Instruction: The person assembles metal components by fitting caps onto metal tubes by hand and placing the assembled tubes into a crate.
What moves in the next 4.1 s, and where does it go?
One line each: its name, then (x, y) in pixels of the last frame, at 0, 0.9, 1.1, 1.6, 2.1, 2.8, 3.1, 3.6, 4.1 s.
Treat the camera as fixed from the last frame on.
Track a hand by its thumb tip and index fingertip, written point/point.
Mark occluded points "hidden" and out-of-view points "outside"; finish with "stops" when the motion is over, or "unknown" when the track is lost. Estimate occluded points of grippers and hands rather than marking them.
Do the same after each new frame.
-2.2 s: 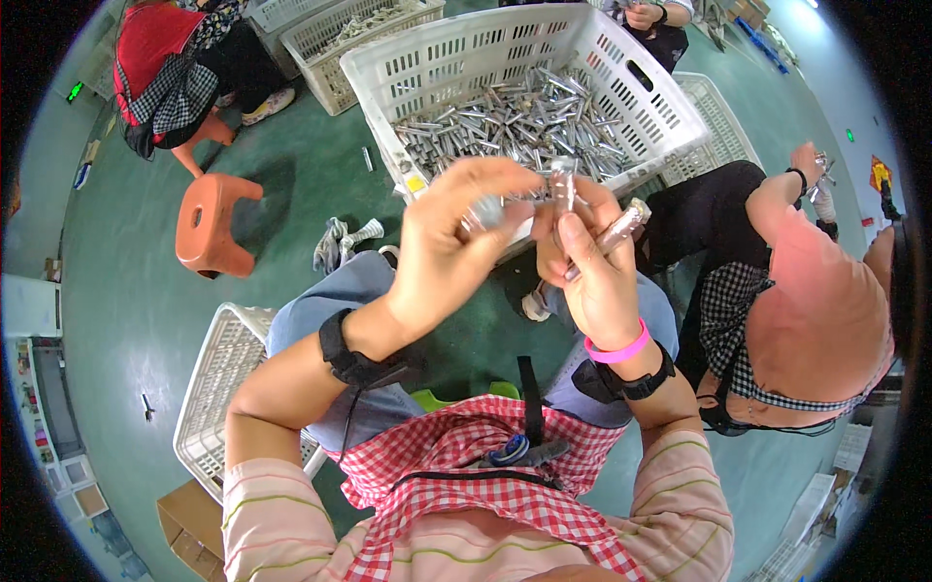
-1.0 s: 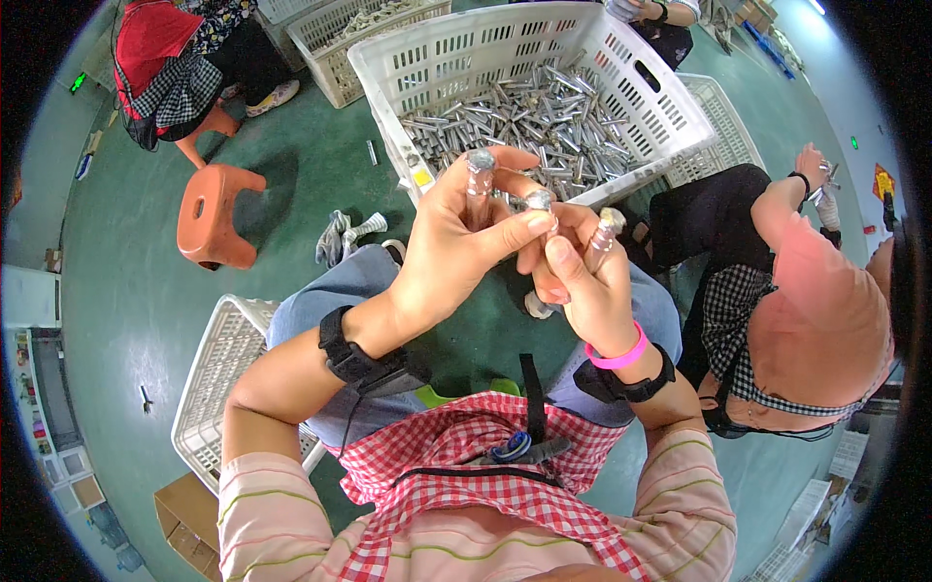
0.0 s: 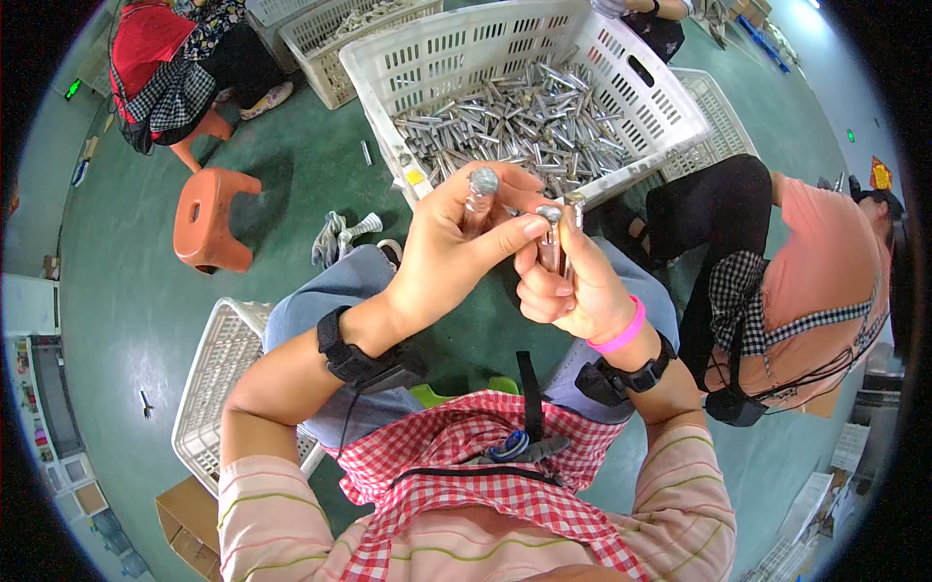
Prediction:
silver metal tube with grey end: (478, 202) (493, 196) (491, 186) (485, 169) (480, 161) (499, 209) (508, 227) (504, 227) (515, 236)
silver metal tube with grey end: (550, 239) (546, 243) (554, 232) (560, 197) (551, 213) (551, 226) (562, 230) (556, 223) (566, 226)
silver metal tube with gold end: (572, 233) (570, 237) (569, 229) (584, 214) (579, 221) (584, 216) (581, 237) (585, 226) (608, 237)
left hand: (536, 218)/(532, 174) (546, 232)/(550, 188) (541, 217)/(549, 179) (545, 190)/(536, 161) (524, 164)/(536, 166) (547, 233)/(551, 205) (549, 235)/(558, 213) (544, 233)/(561, 202) (554, 248)/(580, 199)
right hand: (577, 198)/(528, 268) (575, 206)/(525, 278) (580, 188)/(528, 264) (581, 169)/(536, 212) (564, 191)/(536, 234) (586, 208)/(539, 248) (586, 208)/(535, 248) (573, 215)/(521, 214) (564, 234)/(540, 207)

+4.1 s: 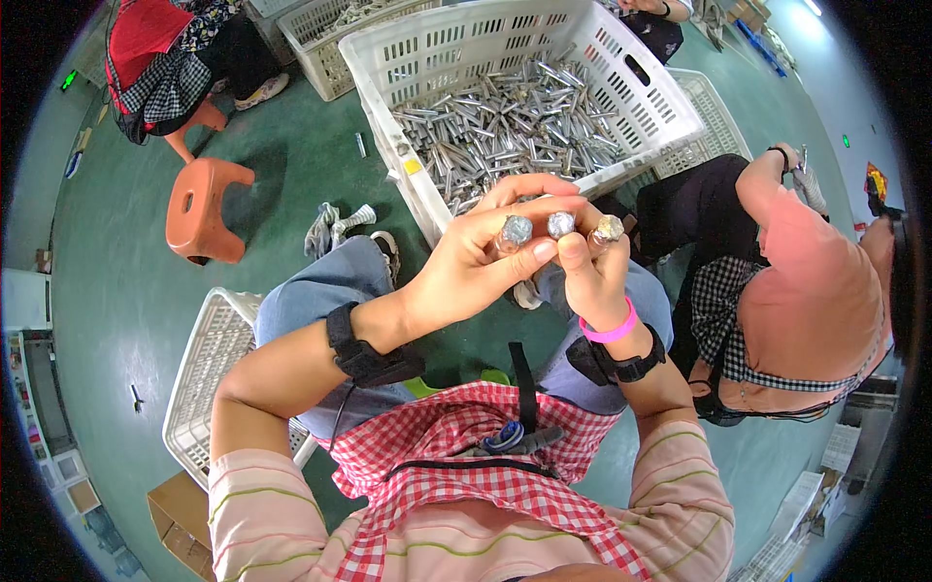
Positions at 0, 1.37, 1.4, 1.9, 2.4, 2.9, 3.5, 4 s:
silver metal tube with grey end: (511, 236) (468, 202) (468, 202) (475, 203) (480, 202) (487, 208) (464, 205) (478, 213)
silver metal tube with grey end: (561, 227) (529, 201) (528, 201) (538, 219) (546, 213) (558, 196) (540, 212) (546, 215)
silver metal tube with gold end: (601, 239) (575, 245) (575, 245) (599, 216) (601, 217) (609, 234) (601, 231) (589, 226)
left hand: (549, 248)/(576, 201) (520, 217)/(510, 138) (522, 217)/(510, 139) (535, 235)/(524, 145) (535, 233)/(527, 143) (536, 231)/(531, 137) (535, 231)/(513, 133) (538, 227)/(525, 134)
right hand: (559, 235)/(535, 207) (529, 224)/(528, 180) (527, 225)/(527, 181) (573, 200)/(516, 203) (559, 214)/(517, 204) (559, 204)/(551, 167) (553, 215)/(530, 178) (585, 196)/(521, 186)

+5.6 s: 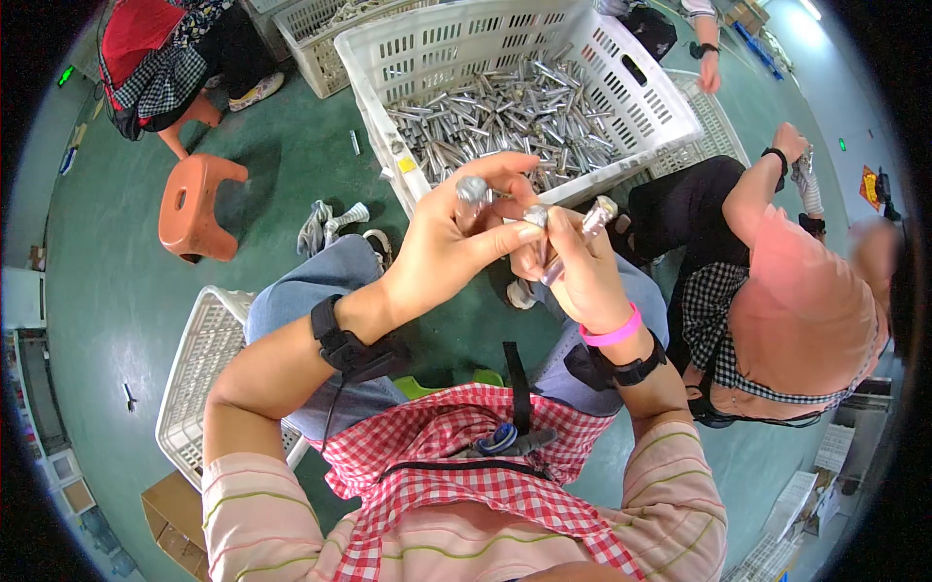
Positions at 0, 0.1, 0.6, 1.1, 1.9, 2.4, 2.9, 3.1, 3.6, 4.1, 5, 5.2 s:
silver metal tube with grey end: (470, 202) (463, 191) (459, 190) (466, 189) (472, 188) (529, 189) (143, 332) (206, 377) (246, 361) (176, 329) (536, 194) (563, 173)
silver metal tube with grey end: (536, 228) (535, 233) (548, 234) (543, 227) (582, 208) (573, 194) (166, 308) (213, 363) (259, 352) hidden hidden hidden
silver metal tube with gold end: (580, 240) (576, 236) (575, 234) (575, 230) (595, 227) (589, 211) (563, 220) (563, 216) (556, 219) (548, 220) (587, 217) (602, 221)
left hand: (531, 227)/(524, 155) (531, 222)/(526, 155) (534, 227)/(533, 165) (521, 207)/(527, 162) (517, 191)/(526, 168) (552, 217)/(545, 171) (167, 312)/(170, 296) (207, 360)/(216, 365) (257, 348)/(259, 351) (190, 309)/(202, 327) (543, 233)/(564, 122) (542, 228)/(554, 123)
right hand: (562, 208)/(512, 230) (564, 201)/(521, 237) (568, 195)/(505, 221) (568, 191)/(512, 203) (552, 207)/(524, 197) (536, 223)/(520, 186) (512, 205)/(486, 150) (522, 204)/(497, 163) (522, 214)/(499, 187) (501, 204)/(474, 199) (545, 197)/(535, 182) (552, 194)/(548, 180)

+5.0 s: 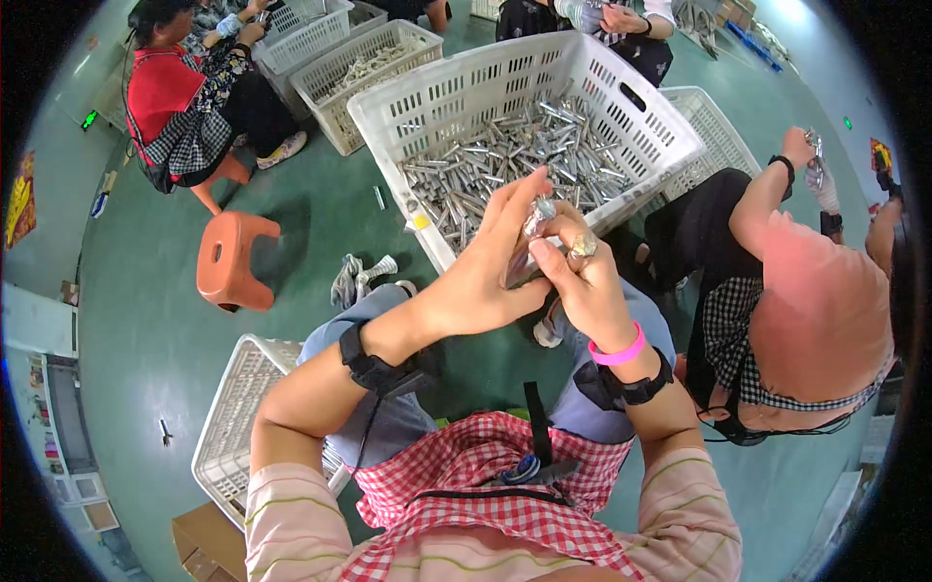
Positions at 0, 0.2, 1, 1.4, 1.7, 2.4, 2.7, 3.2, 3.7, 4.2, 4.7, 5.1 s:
silver metal tube with grey end: (530, 240) (551, 218) (535, 228) (533, 240) (544, 259) (546, 255) (543, 257) (540, 254) (542, 255) (539, 260) (536, 260) (541, 267)
silver metal tube with gold end: (578, 255) (591, 257) (587, 269) (584, 258) (573, 265) (573, 256) (571, 271) (566, 275) (570, 272) (560, 284) (561, 283) (570, 271)
left hand: (541, 274)/(546, 172) (536, 270)/(536, 175) (522, 247)/(528, 213) (527, 252)/(518, 226) (535, 266)/(520, 234) (518, 222)/(550, 208) (529, 239)/(547, 227) (538, 264)/(534, 235) (538, 270)/(542, 212) (538, 272)/(544, 233) (542, 279)/(534, 246) (549, 301)/(542, 249)
right hand: (538, 242)/(530, 230) (543, 239)/(539, 226) (539, 245)/(542, 222) (549, 250)/(527, 248) (565, 239)/(528, 270) (564, 223)/(530, 277) (568, 215)/(525, 263) (568, 220)/(515, 246) (563, 222)/(517, 233) (562, 221)/(520, 263) (568, 223)/(506, 254) (562, 238)/(506, 257)

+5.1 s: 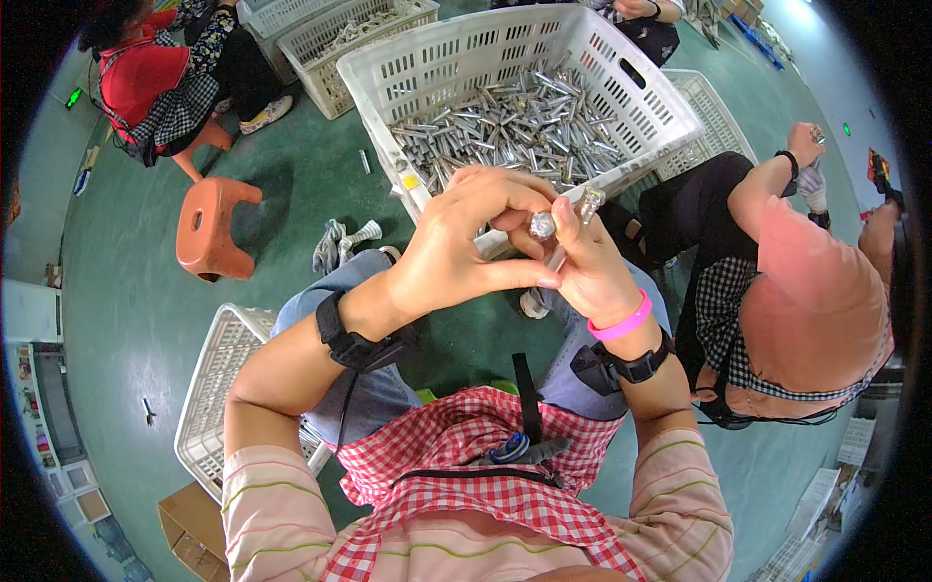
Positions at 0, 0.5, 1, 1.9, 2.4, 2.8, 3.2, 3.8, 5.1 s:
silver metal tube with grey end: (542, 227) (538, 237) (535, 244) (539, 235) (520, 249) (489, 226) (534, 216) (497, 229) (510, 287)
silver metal tube with gold end: (572, 233) (569, 244) (560, 255) (581, 233) (578, 241) (561, 247) (560, 254) (564, 250) (541, 304)
left hand: (550, 264)/(544, 208) (540, 258)/(542, 217) (539, 271)/(534, 230) (547, 263)/(554, 173) (556, 276)/(565, 176) (523, 233)/(546, 163) (556, 276)/(564, 183) (539, 214)/(579, 196) (546, 317)/(595, 264)
right hand: (567, 196)/(502, 215) (560, 207)/(504, 220) (560, 206)/(495, 231) (556, 201)/(517, 224) (539, 214)/(514, 202) (525, 222)/(501, 225) (557, 213)/(515, 247) (521, 239)/(505, 230) (529, 272)/(491, 256)

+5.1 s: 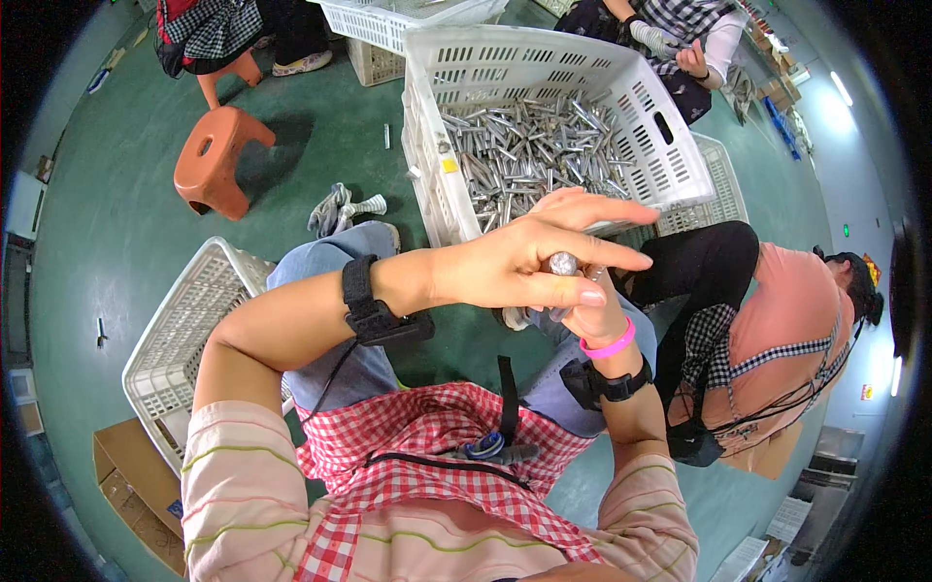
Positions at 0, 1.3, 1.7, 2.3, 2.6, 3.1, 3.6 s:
silver metal tube with grey end: (562, 269) (176, 281) (244, 313) hidden hidden hidden hidden
silver metal tube with gold end: (574, 297) (583, 234) (528, 223) (536, 221) (576, 233) (590, 236) (601, 254)
left hand: (593, 302)/(639, 265) (158, 263)/(178, 244) (257, 324)/(250, 312) (252, 153)/(282, 123) (564, 172)/(587, 124) (585, 248)/(589, 224) (593, 273)/(598, 238)
right hand: (574, 262)/(532, 244) (553, 223)/(550, 201) (511, 229)/(501, 218) (531, 238)/(526, 221) (578, 232)/(553, 228) (620, 219)/(564, 226) (640, 222)/(578, 270)

